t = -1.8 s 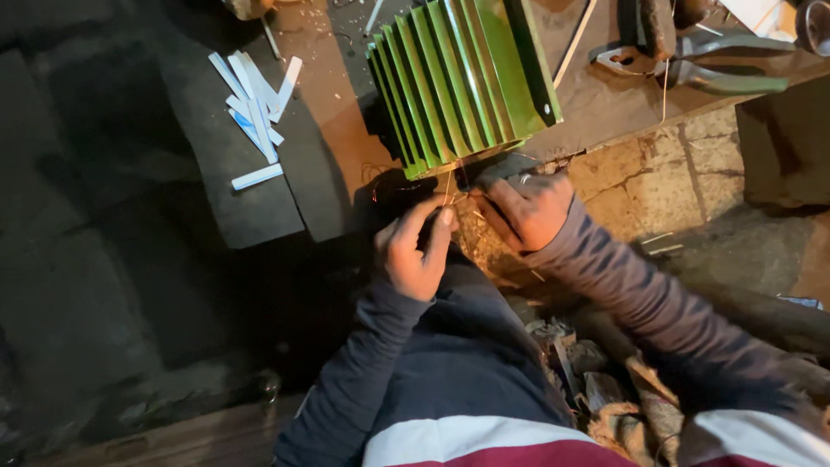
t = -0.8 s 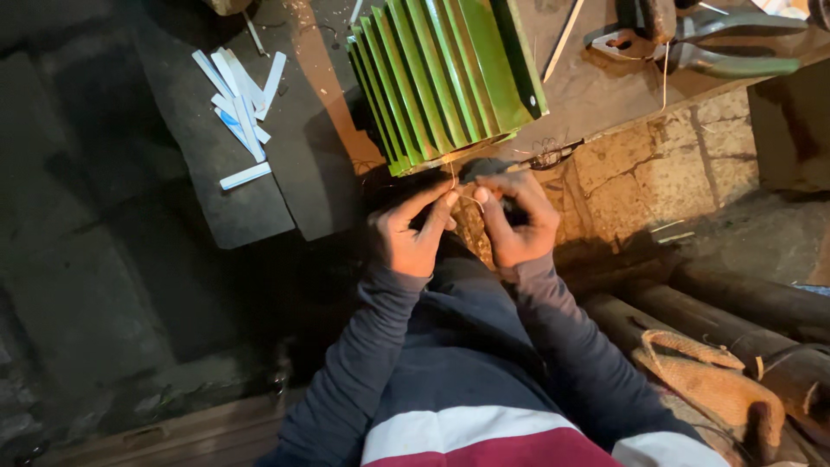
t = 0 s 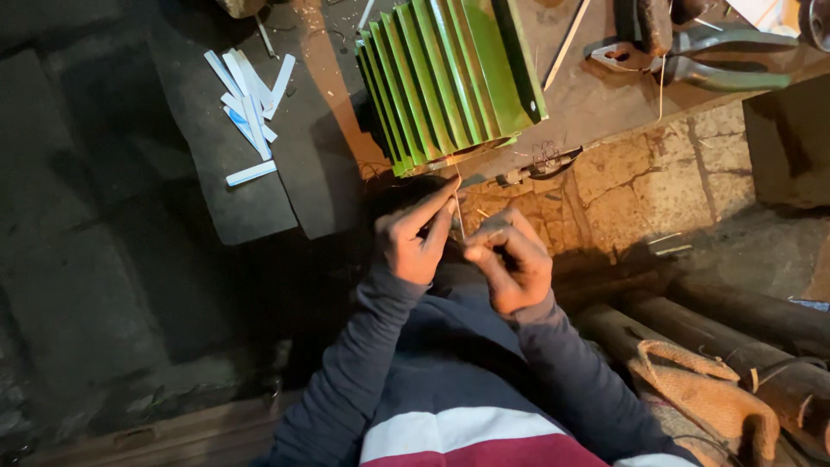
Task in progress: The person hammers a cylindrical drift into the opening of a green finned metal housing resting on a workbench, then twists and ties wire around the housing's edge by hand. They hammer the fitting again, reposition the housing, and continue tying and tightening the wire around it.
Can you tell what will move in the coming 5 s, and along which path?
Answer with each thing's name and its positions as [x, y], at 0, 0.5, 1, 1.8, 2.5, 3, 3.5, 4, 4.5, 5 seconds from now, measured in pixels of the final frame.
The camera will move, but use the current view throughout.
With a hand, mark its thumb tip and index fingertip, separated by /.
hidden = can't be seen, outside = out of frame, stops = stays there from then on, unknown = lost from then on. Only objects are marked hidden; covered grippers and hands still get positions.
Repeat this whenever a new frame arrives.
thin tying wire: [459, 208] [447, 191] [454, 195] [456, 190] [456, 182] [453, 181] [443, 179] [442, 182] stops
left hand: [450, 204]/[454, 174] [437, 203]/[438, 184] [441, 201]/[443, 183] [441, 201]/[439, 185] [445, 197]/[443, 181] [444, 195]/[441, 181] [445, 193]/[441, 178] [447, 195]/[442, 181] [431, 202]/[437, 183] [427, 202]/[430, 190]
right hand: [468, 248]/[474, 244] [470, 183]/[476, 191] [470, 166]/[456, 172] [475, 162]/[461, 168] [497, 153]/[484, 176] [484, 190]/[475, 147] [470, 202]/[459, 158] [466, 207]/[452, 158] [459, 199]/[457, 155] [474, 193]/[472, 151]

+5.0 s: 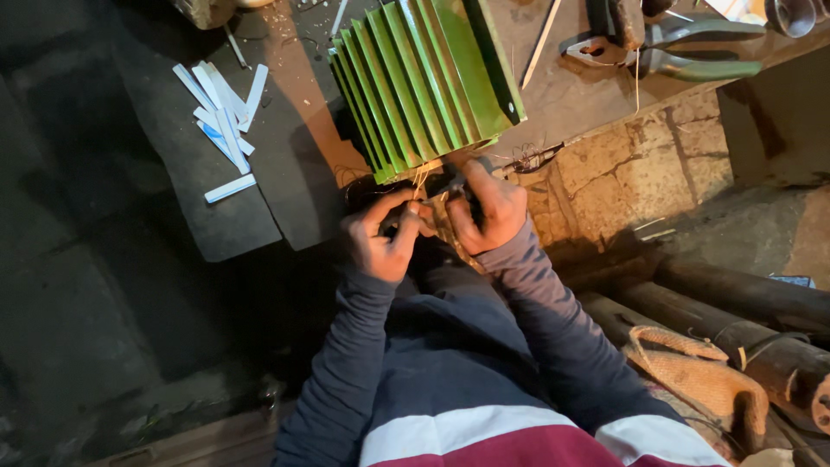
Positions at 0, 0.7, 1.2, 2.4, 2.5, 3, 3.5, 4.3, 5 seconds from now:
thin tying wire: [419, 185] [409, 188] [408, 185] [413, 184] [408, 184] [409, 179] [401, 179] [378, 186] [404, 182]
thin flat wooden stick: [541, 40] [541, 40] [541, 40] [541, 40] [541, 40] [541, 40] [540, 120] [538, 224] [647, 128]
left hand: [412, 206]/[414, 194] [405, 207]/[405, 197] [403, 206]/[403, 196] [407, 207]/[403, 192] [406, 209]/[402, 194] [404, 205]/[399, 192] [395, 203]/[394, 189] [378, 213]/[379, 192] [399, 208]/[398, 194]
right hand: [458, 195]/[453, 153] [453, 201]/[438, 153] [454, 195]/[439, 155] [439, 204]/[427, 156] [435, 205]/[425, 156] [485, 185]/[491, 165] unknown

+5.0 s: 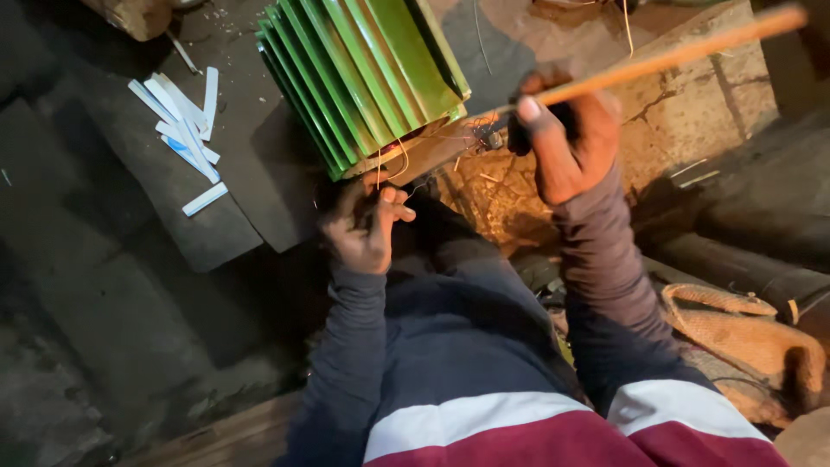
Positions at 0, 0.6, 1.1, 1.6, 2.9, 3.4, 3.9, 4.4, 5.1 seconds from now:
thin flat wooden stick: [635, 69] [568, 115] [569, 14] stops
left hand: [386, 192]/[384, 177] [390, 191]/[388, 175] [399, 190]/[388, 173] [402, 183]/[390, 165] [394, 187]/[407, 183] [401, 188]/[408, 182] [404, 179]/[405, 175] [400, 173]/[405, 168] [402, 174]/[404, 158]
right hand: [533, 105]/[530, 99] [509, 135]/[501, 139] [519, 67]/[528, 68] [440, 159]/[431, 135] [406, 170]/[410, 156] [402, 171]/[405, 160] [417, 170]/[417, 167] [425, 168]/[423, 157] [413, 173]/[406, 161]

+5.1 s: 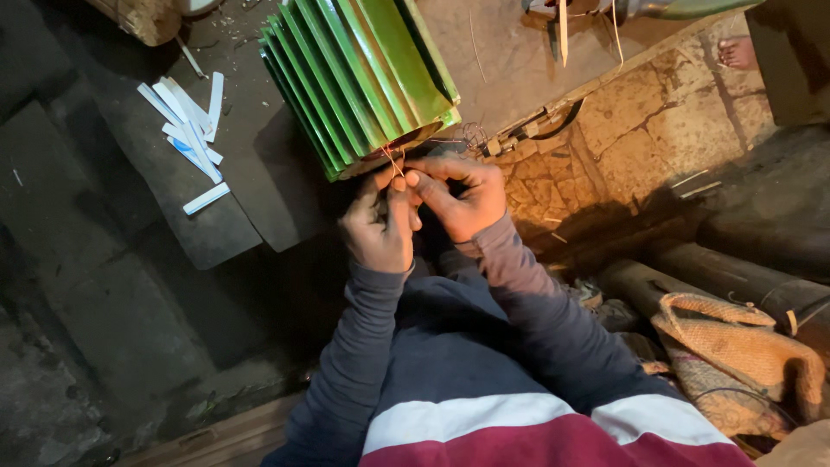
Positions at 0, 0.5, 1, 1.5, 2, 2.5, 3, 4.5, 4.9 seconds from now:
thin tying wire: [396, 162] [399, 155] [395, 158] [401, 167] [409, 198] [413, 185] [392, 161] [404, 171] [404, 171]
left hand: [402, 179]/[404, 164] [404, 177]/[407, 165] [399, 175]/[400, 171] [403, 192]/[396, 168] [427, 239]/[425, 219] [432, 232]/[423, 212] [373, 181]/[282, 136] [383, 146]/[299, 102] [380, 147]/[300, 105]
right hand: [413, 177]/[406, 166] [419, 167]/[415, 167] [416, 176]/[421, 160] [426, 166]/[420, 148] [416, 164]/[408, 152] [436, 154]/[423, 143] [418, 172]/[415, 156] [447, 121]/[484, 53] [459, 82]/[425, 58]

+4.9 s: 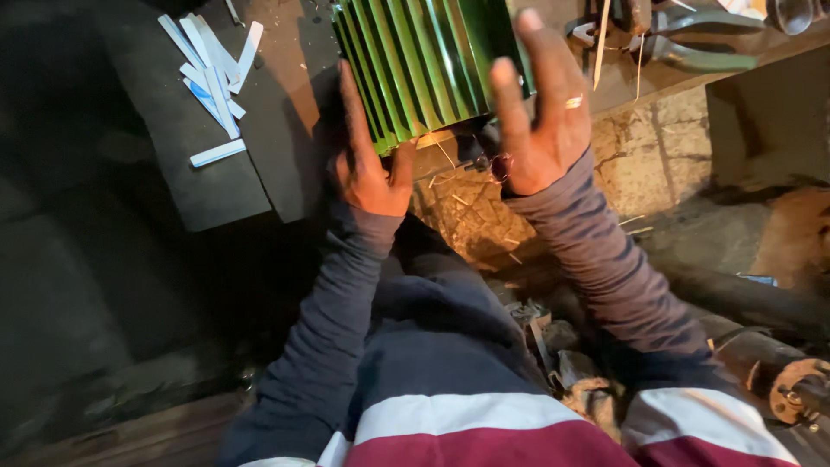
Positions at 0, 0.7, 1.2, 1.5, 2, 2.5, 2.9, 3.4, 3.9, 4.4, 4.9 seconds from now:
thin tying wire: [447, 156] [447, 156] [447, 156] [447, 156] [447, 156] [443, 151] [440, 147] [437, 143] [456, 174] [454, 181] [460, 190]
left hand: [403, 138]/[340, 80] [411, 132]/[352, 80] [406, 143]/[347, 86] [405, 142]/[344, 91] [402, 141]/[341, 90] [404, 141]/[343, 87] [403, 142]/[345, 90] [432, 189]/[423, 168] [423, 152]/[412, 136] [409, 146]/[404, 119] [436, 149]/[433, 127]
right hand: [501, 88]/[499, 55] [490, 87]/[472, 52] [453, 164]/[444, 138] [456, 154]/[432, 128] [470, 163]/[449, 135] [435, 156]/[433, 129] [448, 151]/[449, 131] [440, 162]/[454, 146] [466, 190]/[471, 206] [476, 213]/[477, 239] [472, 217]/[469, 244]

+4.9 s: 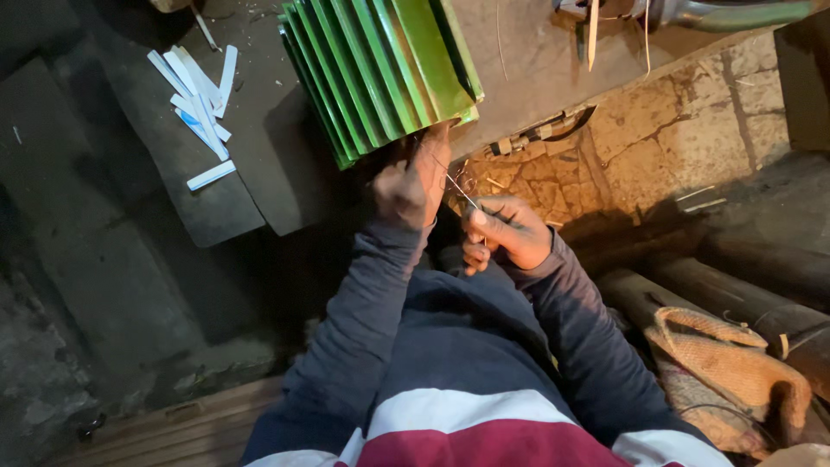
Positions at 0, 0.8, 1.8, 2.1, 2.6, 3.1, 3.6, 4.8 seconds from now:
green finned metal housing: [380, 67] [380, 67] [380, 67] [380, 67] [397, 68] [415, 57] [418, 50] [380, 55]
thin tying wire: [458, 188] [440, 155] [432, 171] [417, 164] stops
left hand: [438, 144]/[431, 122] [419, 175]/[407, 176] [401, 180]/[412, 170] [338, 201]/[302, 172] [398, 145]/[332, 102] [399, 144]/[348, 102] [406, 146]/[368, 104] [339, 223]/[313, 185]
right hand: [480, 213]/[480, 239] [470, 189]/[469, 145] [473, 190]/[451, 189] [551, 173]/[559, 150] [474, 153]/[521, 87] [475, 109]/[517, 88] [468, 95]/[508, 73] outside

